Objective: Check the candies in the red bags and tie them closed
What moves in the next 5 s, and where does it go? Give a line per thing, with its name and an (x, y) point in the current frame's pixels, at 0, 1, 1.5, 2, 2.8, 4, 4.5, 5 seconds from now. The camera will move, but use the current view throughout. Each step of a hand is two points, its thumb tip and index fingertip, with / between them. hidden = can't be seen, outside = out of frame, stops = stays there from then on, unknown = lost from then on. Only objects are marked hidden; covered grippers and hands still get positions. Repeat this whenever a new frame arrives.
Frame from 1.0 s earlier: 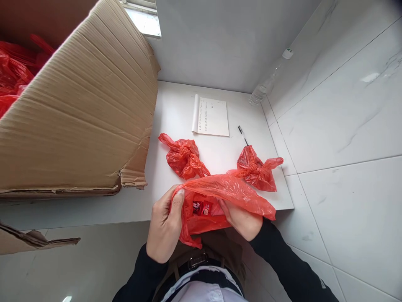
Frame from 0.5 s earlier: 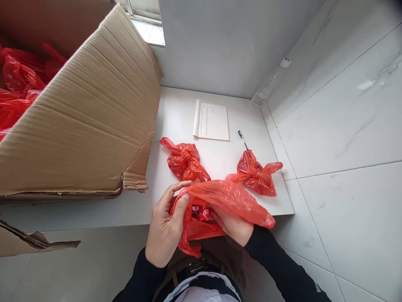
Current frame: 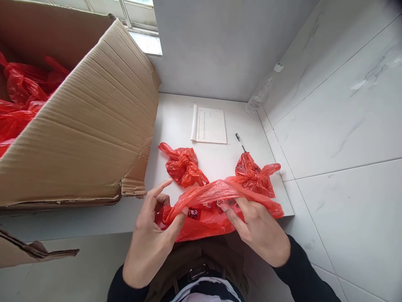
red plastic bag of candies: (212, 210) (232, 241) (208, 213) (209, 212) (225, 202) (198, 212) (184, 198) (203, 201)
left hand: (183, 207)/(172, 183) (160, 247)/(162, 206) (153, 198)/(149, 200) (217, 199)/(215, 182) (214, 202)/(212, 198) (195, 207)/(186, 179) (191, 209)/(194, 187) (171, 182)/(175, 170)
right hand: (227, 208)/(225, 209) (305, 214)/(291, 190) (272, 201)/(265, 190) (216, 189)/(213, 183) (237, 178)/(234, 184) (225, 197)/(218, 187) (200, 211)/(197, 210) (259, 184)/(252, 159)

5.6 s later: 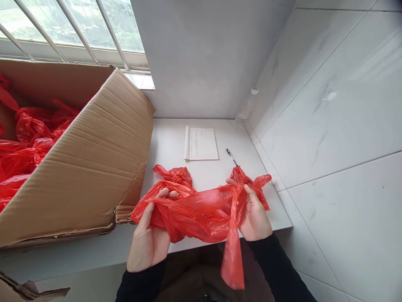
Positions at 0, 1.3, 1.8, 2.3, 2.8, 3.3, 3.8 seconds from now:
red plastic bag of candies: (198, 214) (201, 229) (197, 244) (189, 234) (193, 237) (194, 230) (190, 235)
right hand: (247, 184)/(228, 181) (235, 202)/(227, 230) (185, 241)/(178, 216) (199, 229)/(197, 231) (199, 213)/(191, 211) (198, 211)/(199, 217) (199, 218)/(197, 212)

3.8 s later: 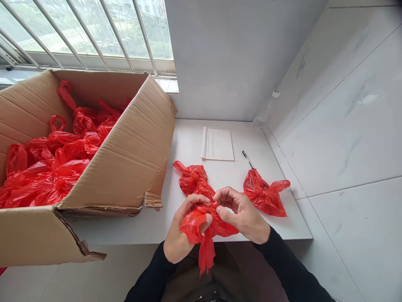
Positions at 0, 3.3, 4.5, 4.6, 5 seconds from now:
red plastic bag of candies: (194, 180) (194, 180) (205, 182) (206, 182) (211, 194)

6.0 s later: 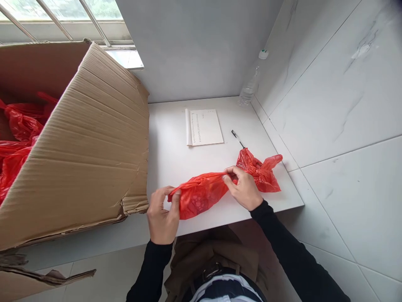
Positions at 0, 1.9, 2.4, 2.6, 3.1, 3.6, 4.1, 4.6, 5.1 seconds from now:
red plastic bag of candies: (199, 195) (194, 203) (199, 202) (201, 202) (205, 201) (208, 202) (209, 203) (207, 203) (218, 201)
pink and white wrapped candy: hidden hidden hidden hidden (217, 194) (229, 189) (219, 188) hidden hidden
left hand: (179, 194)/(180, 193) (170, 210)/(159, 192) unknown

